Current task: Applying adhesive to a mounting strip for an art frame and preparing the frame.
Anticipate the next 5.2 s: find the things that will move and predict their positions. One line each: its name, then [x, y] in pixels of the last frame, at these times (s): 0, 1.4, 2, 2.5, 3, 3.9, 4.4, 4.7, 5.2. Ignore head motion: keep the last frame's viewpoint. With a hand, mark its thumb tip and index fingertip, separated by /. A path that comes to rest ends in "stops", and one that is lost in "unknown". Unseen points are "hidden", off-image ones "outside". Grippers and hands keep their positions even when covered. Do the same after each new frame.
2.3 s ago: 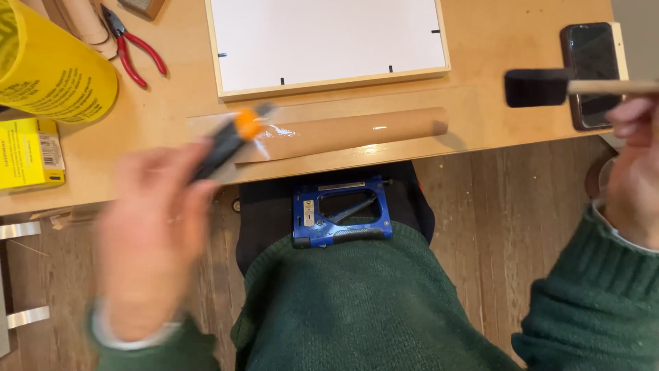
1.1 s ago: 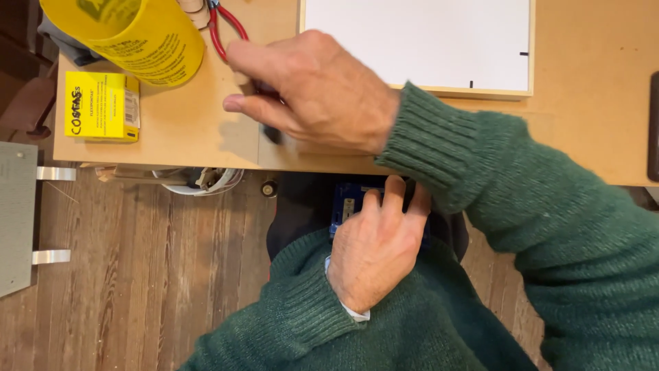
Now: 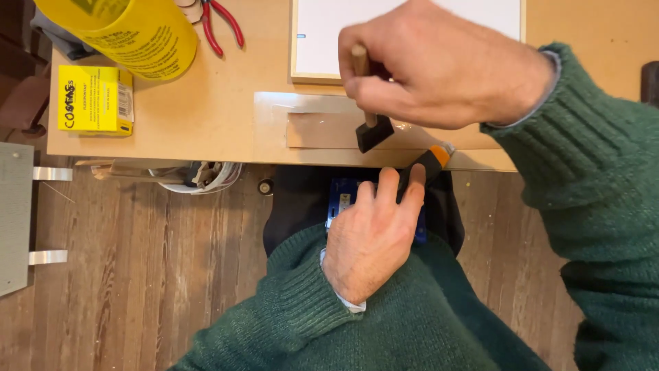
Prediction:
black foam brush with wooden handle: [369, 111] [520, 115] outside outside stops
black and orange utility knife: [424, 167] [196, 116] [188, 130] stops
brown paper tape strip: [396, 134] [396, 134] [396, 134] [396, 134] [364, 113] [428, 50] [469, 10] [434, 48] [425, 71]
left hand: [399, 211]/[417, 166] [201, 145]/[181, 122] [231, 131]/[227, 117] [229, 136]/[229, 119] [242, 123]/[251, 107] [321, 115]/[310, 56] [299, 87]/[304, 72] [303, 61]/[298, 58] [312, 76]/[301, 37]
right hand: [357, 81]/[361, 83] [551, 122]/[550, 119] outside outside [483, 72]/[486, 61] unknown

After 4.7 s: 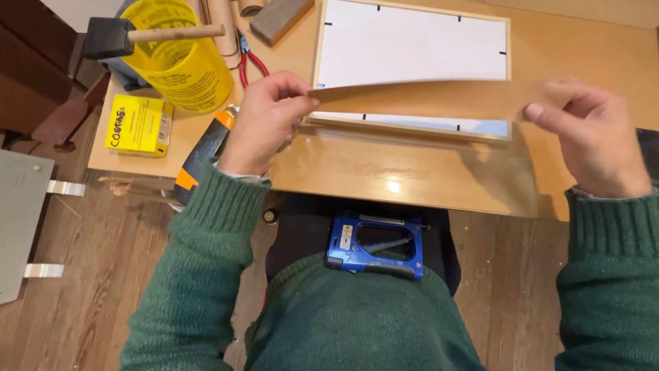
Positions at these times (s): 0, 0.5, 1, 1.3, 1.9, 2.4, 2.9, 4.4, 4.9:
brown paper tape strip: [422, 99] [413, 119] [409, 120] [408, 119] [407, 120] [413, 121] [411, 120] [401, 118] [395, 117]
left hand: [314, 100]/[310, 98] [320, 112]/[313, 81] [320, 114]/[316, 77] [319, 115]/[319, 79] [299, 112]/[290, 83] [388, 186]/[359, 124] [385, 174]/[345, 117] [493, 207]/[486, 144] [501, 204]/[492, 140]
right hand: [538, 112]/[532, 94] [498, 139]/[500, 133] [494, 138]/[502, 135] [492, 137]/[501, 135] [492, 137]/[502, 137] [496, 135]/[506, 131] [494, 137]/[503, 136] [509, 141]/[526, 122] [515, 131]/[528, 116]

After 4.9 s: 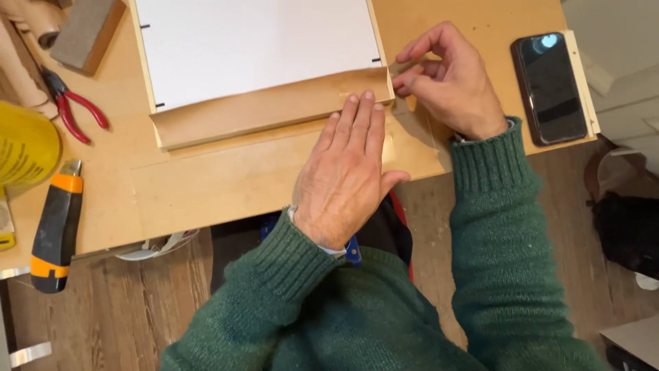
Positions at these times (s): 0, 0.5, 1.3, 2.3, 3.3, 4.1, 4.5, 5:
brown paper tape strip: [274, 106] [270, 106] [270, 107] [273, 119] stops
left hand: [408, 177]/[374, 105] [427, 177]/[383, 102] [234, 190]/[175, 146] [56, 274]/[53, 222] [61, 267]/[56, 220] [68, 267]/[60, 220] [69, 265]/[61, 221] [75, 261]/[66, 217]
right hand: [410, 77]/[417, 55] [390, 94]/[404, 66] [394, 91]/[405, 65] [511, 15]/[469, 16] [509, 19]/[472, 24] [507, 20]/[470, 26] [506, 21]/[468, 28] [438, 49]/[424, 45]

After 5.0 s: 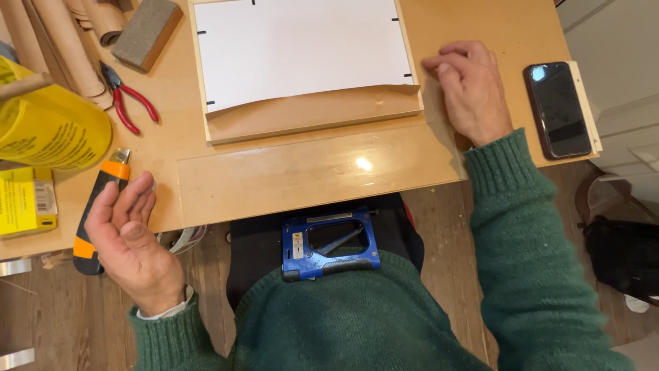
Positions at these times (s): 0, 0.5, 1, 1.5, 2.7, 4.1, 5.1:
left hand: [128, 224]/[115, 190] [129, 228]/[114, 192] [111, 238]/[123, 197] [64, 254]/[105, 204] [212, 187]/[229, 197] [193, 101]/[185, 112] [193, 101]/[187, 110]
right hand: [450, 64]/[437, 61] [489, 116]/[482, 104] [511, 134]/[467, 122] [509, 155]/[498, 129] [415, 195]/[410, 216] [227, 130]/[243, 125] [328, 119]/[331, 117]

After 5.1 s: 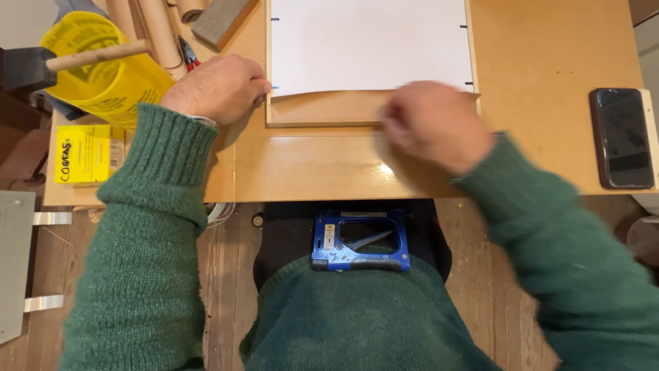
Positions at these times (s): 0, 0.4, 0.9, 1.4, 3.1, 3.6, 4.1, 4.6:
gray cloth: [64, 106] [64, 106] [64, 106] [64, 106] hidden [355, 236] [396, 218] [445, 113]
right hand: [394, 120]/[397, 118] [301, 116]/[309, 120] [482, 118]/[488, 102] [307, 162]/[306, 123] [487, 197]/[474, 212] [354, 278]/[357, 180] [400, 242]/[400, 185] [430, 123]/[440, 106]

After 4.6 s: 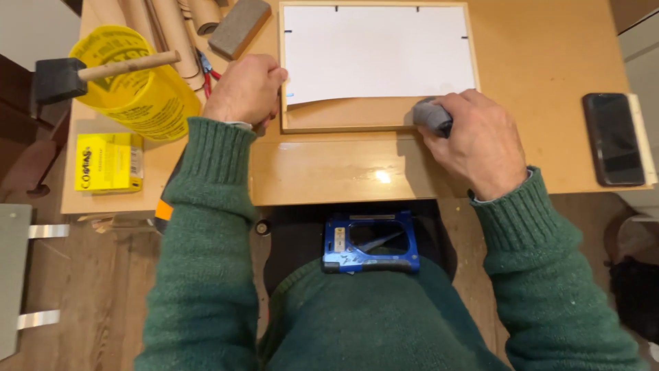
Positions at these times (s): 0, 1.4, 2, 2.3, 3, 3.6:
gray cloth: [432, 116] [329, 99] [276, 124] [425, 124] [557, 101] [557, 101]
right hand: [419, 126]/[428, 110] [332, 113]/[343, 101] [293, 135]/[300, 118] [426, 135]/[420, 118] [467, 130]/[476, 122] [382, 130]/[394, 126]

